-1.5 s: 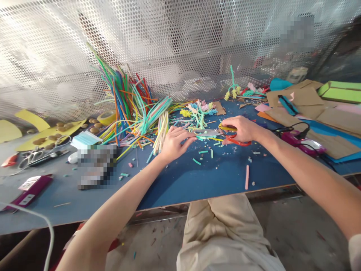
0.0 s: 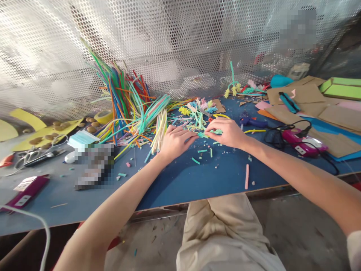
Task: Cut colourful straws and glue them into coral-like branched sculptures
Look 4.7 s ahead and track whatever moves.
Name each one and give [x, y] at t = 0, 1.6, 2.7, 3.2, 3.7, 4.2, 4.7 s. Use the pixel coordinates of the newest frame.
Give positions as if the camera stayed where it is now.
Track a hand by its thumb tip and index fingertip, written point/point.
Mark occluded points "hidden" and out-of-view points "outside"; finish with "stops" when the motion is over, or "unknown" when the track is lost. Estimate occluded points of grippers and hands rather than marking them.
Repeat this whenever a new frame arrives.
dark blue hot glue gun: [251, 121] [251, 121] [251, 121] [244, 117] [229, 109] [220, 126] [224, 125]
right hand: [206, 133]/[207, 135] [208, 131]/[209, 132] [242, 108]/[245, 108] unknown

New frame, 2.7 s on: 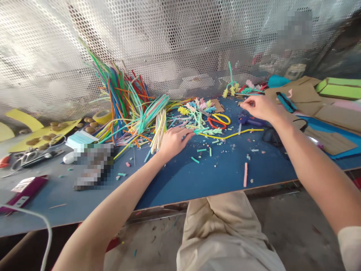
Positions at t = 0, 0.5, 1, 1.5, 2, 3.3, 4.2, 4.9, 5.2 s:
dark blue hot glue gun: [250, 120] [245, 114] [238, 104] [227, 122] [227, 123] hidden [241, 119] stops

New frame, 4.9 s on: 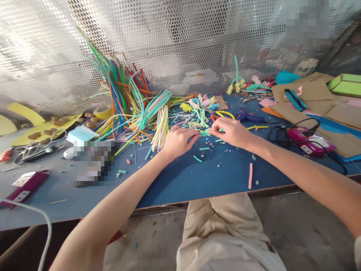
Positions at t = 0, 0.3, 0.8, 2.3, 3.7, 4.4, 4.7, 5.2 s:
scissors with red and yellow handles: [217, 114] [217, 114] [217, 114] [224, 84] [234, 122] [230, 131] [230, 130] [233, 113]
mint green branched sprig: [206, 133] [206, 133] [207, 132] [215, 130] [215, 130] [208, 132] stops
pastel branched flower sprig: [201, 105] [201, 105] [201, 105] [211, 76] [200, 106] stops
left hand: [199, 136]/[198, 136] [199, 136]/[198, 136] [198, 135]/[197, 135] [194, 131]/[193, 131] [193, 130]/[192, 131] [196, 135]/[195, 135] stops
right hand: [211, 131]/[215, 134] [211, 132]/[213, 134] [213, 132]/[212, 129] [214, 91]/[225, 74] [231, 133]/[234, 124] [228, 140]/[234, 132] [226, 141]/[236, 131] [226, 119]/[240, 117]

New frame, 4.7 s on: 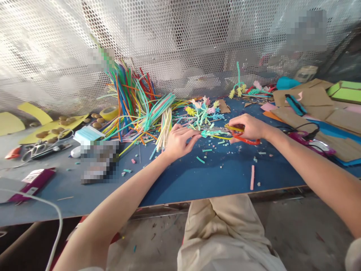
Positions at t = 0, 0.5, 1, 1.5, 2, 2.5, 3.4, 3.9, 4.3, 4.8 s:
scissors with red and yellow handles: [233, 132] [236, 116] [232, 121] [231, 130] stops
left hand: [200, 136]/[199, 136] [200, 136]/[200, 136] [205, 140]/[206, 138] [205, 141]/[207, 137] [205, 140]/[206, 137] [204, 140]/[205, 137] [201, 137]/[202, 133] [202, 139]/[202, 135] stops
right hand: [229, 142]/[239, 133] [229, 122]/[243, 120] [231, 120]/[232, 118] [221, 134]/[220, 133] [218, 135]/[220, 135] [217, 135]/[218, 136] [217, 133]/[218, 133] [216, 131]/[218, 134] [232, 110]/[231, 114] [215, 135]/[217, 129]

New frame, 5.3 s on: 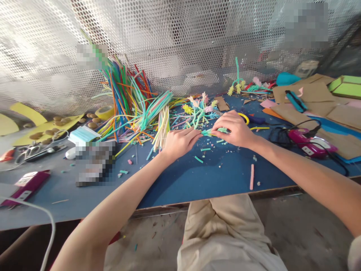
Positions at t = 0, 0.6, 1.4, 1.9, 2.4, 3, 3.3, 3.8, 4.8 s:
right hand: [212, 134]/[215, 134] [214, 132]/[217, 131] [214, 132]/[217, 131] [215, 135]/[217, 133] [216, 136]/[217, 136] [220, 133]/[222, 135] [218, 136]/[219, 138] stops

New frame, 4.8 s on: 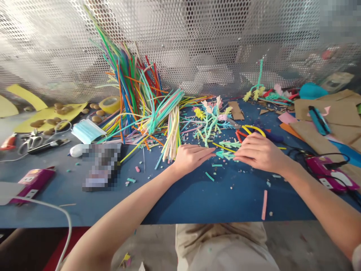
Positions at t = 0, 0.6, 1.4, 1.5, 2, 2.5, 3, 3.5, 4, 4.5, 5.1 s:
mint green branched sprig: [227, 152] [230, 152] [228, 151] [228, 151] [226, 150] [222, 144] [217, 143] [218, 145] [220, 146] [218, 148] [222, 150]
short teal straw piece: [217, 166] [217, 166] [217, 166] [217, 166] [217, 166] [217, 166] [217, 166] [217, 166] [216, 166] [222, 160] [221, 156]
left hand: [213, 157]/[215, 151] [216, 159]/[221, 155] [216, 155]/[217, 151] [216, 155]/[217, 151] [214, 155]/[217, 151] [210, 147]/[210, 143] [208, 145]/[208, 141] [209, 147]/[209, 143] [207, 149]/[207, 147] [208, 151]/[207, 149] [219, 162]/[218, 155]
right hand: [236, 158]/[235, 159] [238, 153]/[238, 154] [238, 155]/[238, 156] [238, 155]/[237, 156] [233, 152]/[234, 152] [230, 155]/[230, 155] [222, 158]/[223, 159] [227, 160]/[227, 162] [221, 165]/[223, 164] [231, 162]/[232, 163] [229, 160]/[228, 158]

